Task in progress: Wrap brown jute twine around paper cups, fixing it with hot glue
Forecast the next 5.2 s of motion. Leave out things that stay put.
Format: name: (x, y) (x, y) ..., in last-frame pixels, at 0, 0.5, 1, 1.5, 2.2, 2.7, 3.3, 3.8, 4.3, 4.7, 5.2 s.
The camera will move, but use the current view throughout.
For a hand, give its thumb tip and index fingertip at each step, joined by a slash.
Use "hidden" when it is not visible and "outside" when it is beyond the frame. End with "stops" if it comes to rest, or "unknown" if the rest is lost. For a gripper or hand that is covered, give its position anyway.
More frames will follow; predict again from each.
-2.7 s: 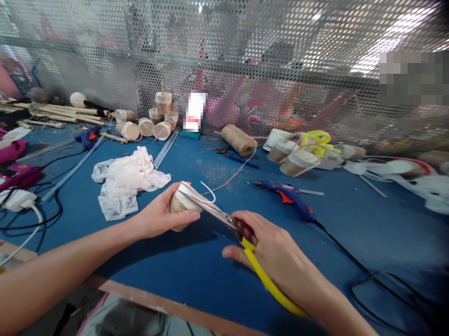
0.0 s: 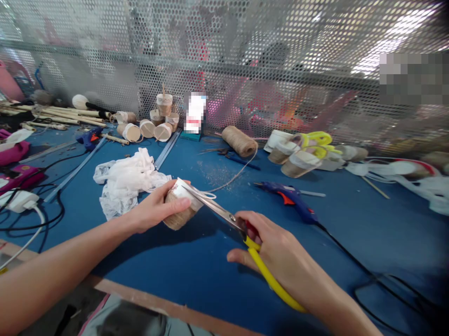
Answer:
white paper rim strip: (212, 195) (213, 195) (210, 195) (209, 190) (211, 195) (209, 193) (210, 187) (211, 191) (209, 192) (207, 187) (211, 190)
left hand: (191, 201)/(192, 188) (197, 209)/(190, 185) (195, 208)/(187, 183) (189, 197)/(189, 196) (196, 207)/(191, 194) (194, 207)/(190, 193) (194, 204)/(192, 200) (197, 205)/(192, 195) (192, 203)/(191, 194) (192, 201)/(192, 198) (198, 210)/(195, 198)
right hand: (223, 251)/(234, 227) (223, 245)/(233, 230) (225, 243)/(234, 232) (224, 249)/(233, 226) (224, 242)/(233, 230) (224, 241)/(232, 231) (222, 251)/(232, 228) (221, 241)/(233, 228) (224, 240)/(233, 231) (221, 250)/(231, 227) (220, 242)/(232, 227)

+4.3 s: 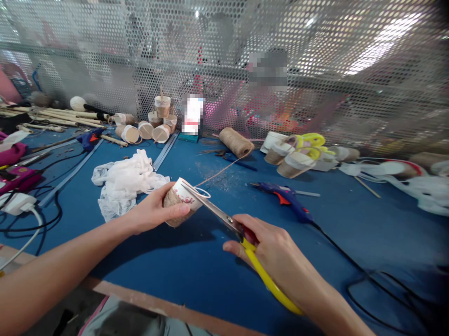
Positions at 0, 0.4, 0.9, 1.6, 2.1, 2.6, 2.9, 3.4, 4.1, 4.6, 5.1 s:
twine-wrapped paper cup: (181, 203) (178, 204) (183, 206) (180, 205) (179, 206) (180, 206) (179, 205) (182, 207) (183, 208) (179, 209) (168, 200)
red and yellow scissors: (240, 232) (236, 229) (236, 232) (239, 234) (240, 234) (241, 236) (241, 237) (236, 233) (252, 215) (254, 226) (266, 248)
white paper rim strip: (206, 192) (204, 187) (209, 190) (204, 188) (196, 184) (194, 182) (193, 181) (193, 177) (188, 180) (188, 180) (197, 184)
left hand: (190, 203)/(189, 194) (190, 202)/(190, 199) (196, 210)/(193, 199) (187, 207)/(192, 190) (191, 206)/(192, 192) (190, 207)/(191, 193) (190, 208)/(191, 192) (195, 217)/(192, 191) (184, 205)/(193, 186) (174, 205)/(195, 188) (159, 183)/(189, 181)
right hand: (222, 240)/(230, 231) (219, 249)/(228, 227) (218, 242)/(229, 227) (220, 242)/(230, 230) (221, 244)/(230, 232) (221, 243)/(231, 235) (222, 244)/(232, 237) (218, 253)/(226, 228) (236, 214)/(244, 210) (242, 215)/(243, 212) (192, 176)/(194, 170)

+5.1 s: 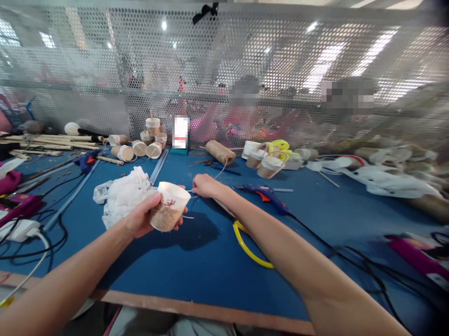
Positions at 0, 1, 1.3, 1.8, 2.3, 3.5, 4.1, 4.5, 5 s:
twine-wrapped paper cup: (169, 207) (181, 219) (185, 222) (196, 213) (187, 213) (205, 196) (198, 203) (184, 191) (185, 198)
brown jute twine strand: (218, 175) (218, 175) (218, 175) (218, 175) (218, 175) (181, 205) (218, 182) (195, 208) (202, 213)
left hand: (162, 194)/(184, 189) (176, 198)/(195, 207) (178, 195)/(198, 214) (179, 198)/(185, 198) (189, 233)/(189, 196) (182, 214)/(185, 201) (197, 219)/(195, 185) (189, 192)/(185, 181) (186, 196)/(188, 191)

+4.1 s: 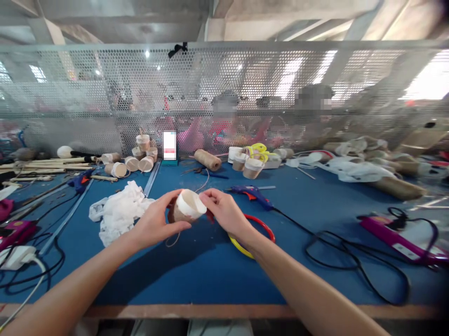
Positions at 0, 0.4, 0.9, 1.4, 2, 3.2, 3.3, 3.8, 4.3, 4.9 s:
twine-wrapped paper cup: (187, 207) (174, 197) (175, 204) (179, 207) (174, 209) (184, 217) (184, 216) stops
blue hot glue gun: (253, 194) (253, 194) (253, 194) (253, 194) (253, 194) (221, 194) (221, 197) (220, 211) (219, 217) (219, 217)
brown jute twine strand: (203, 186) (185, 211) (191, 214) (194, 214) (193, 229) (197, 230) (201, 227) (199, 224) (200, 232) (202, 231)
left hand: (188, 221)/(184, 191) (177, 197)/(174, 188) (176, 201)/(178, 197) (180, 204)/(183, 200) (182, 210)/(178, 199) (186, 223)/(179, 220) (183, 220)/(180, 221) (179, 220)/(180, 218) stops
right hand: (200, 194)/(200, 203) (177, 224)/(184, 215) (188, 209)/(191, 218) (182, 221)/(184, 211) (232, 181)/(229, 184) (216, 212)/(211, 206) (215, 213)/(211, 209) (210, 220)/(206, 219) (209, 224)/(211, 227) (209, 223)/(209, 224)

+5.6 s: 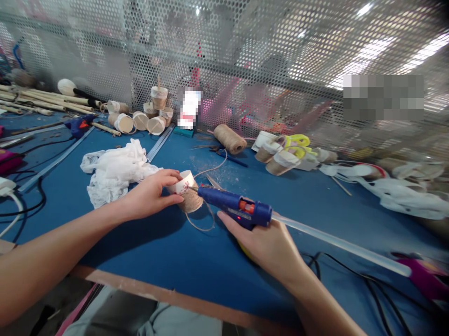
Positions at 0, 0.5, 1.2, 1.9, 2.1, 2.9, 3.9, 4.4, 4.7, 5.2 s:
blue hot glue gun: (238, 206) (238, 206) (236, 207) (234, 209) (231, 213) (236, 207) (240, 202) (240, 199) (241, 199) (258, 179)
brown jute twine strand: (211, 215) (209, 217) (207, 218) (208, 218) (208, 220) (210, 216) (203, 220) (201, 222) (201, 222) (208, 220)
right hand: (224, 210)/(220, 212) (225, 211)/(220, 214) (224, 210)/(221, 214) (221, 214)/(218, 214) (220, 213)/(220, 219) (222, 211)/(219, 212) (222, 208)/(221, 207) (224, 207)/(223, 209) (224, 208)/(224, 213) (247, 187)/(253, 195)

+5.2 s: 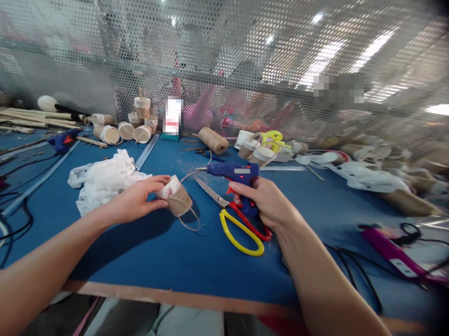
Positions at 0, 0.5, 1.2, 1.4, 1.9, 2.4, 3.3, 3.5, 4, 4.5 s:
twine-wrapped paper cup: (175, 196) (178, 195) (177, 209) (180, 215) (183, 218) (184, 221) (180, 217) stops
blue hot glue gun: (236, 175) (242, 181) (242, 185) stops
brown jute twine strand: (196, 218) (204, 211) (191, 202) (193, 204) (194, 205) (196, 205) (193, 201) (191, 201) (193, 203) (190, 207)
left hand: (170, 202)/(171, 201) (169, 201)/(171, 200) (172, 214)/(179, 204) (173, 220)/(182, 210) (175, 223)/(188, 209) (174, 224)/(190, 208) (175, 225)/(189, 201) (181, 222)/(185, 207) (180, 229)/(183, 213) (184, 224)/(188, 212)
right hand: (227, 183)/(233, 190) (239, 180)/(240, 184) (194, 202)/(195, 208) (197, 203)/(197, 209) (196, 204)/(198, 210) (197, 204)/(200, 209) (193, 202)/(198, 208) (190, 204)/(195, 209) (193, 205)/(198, 210) (187, 211)/(194, 217)

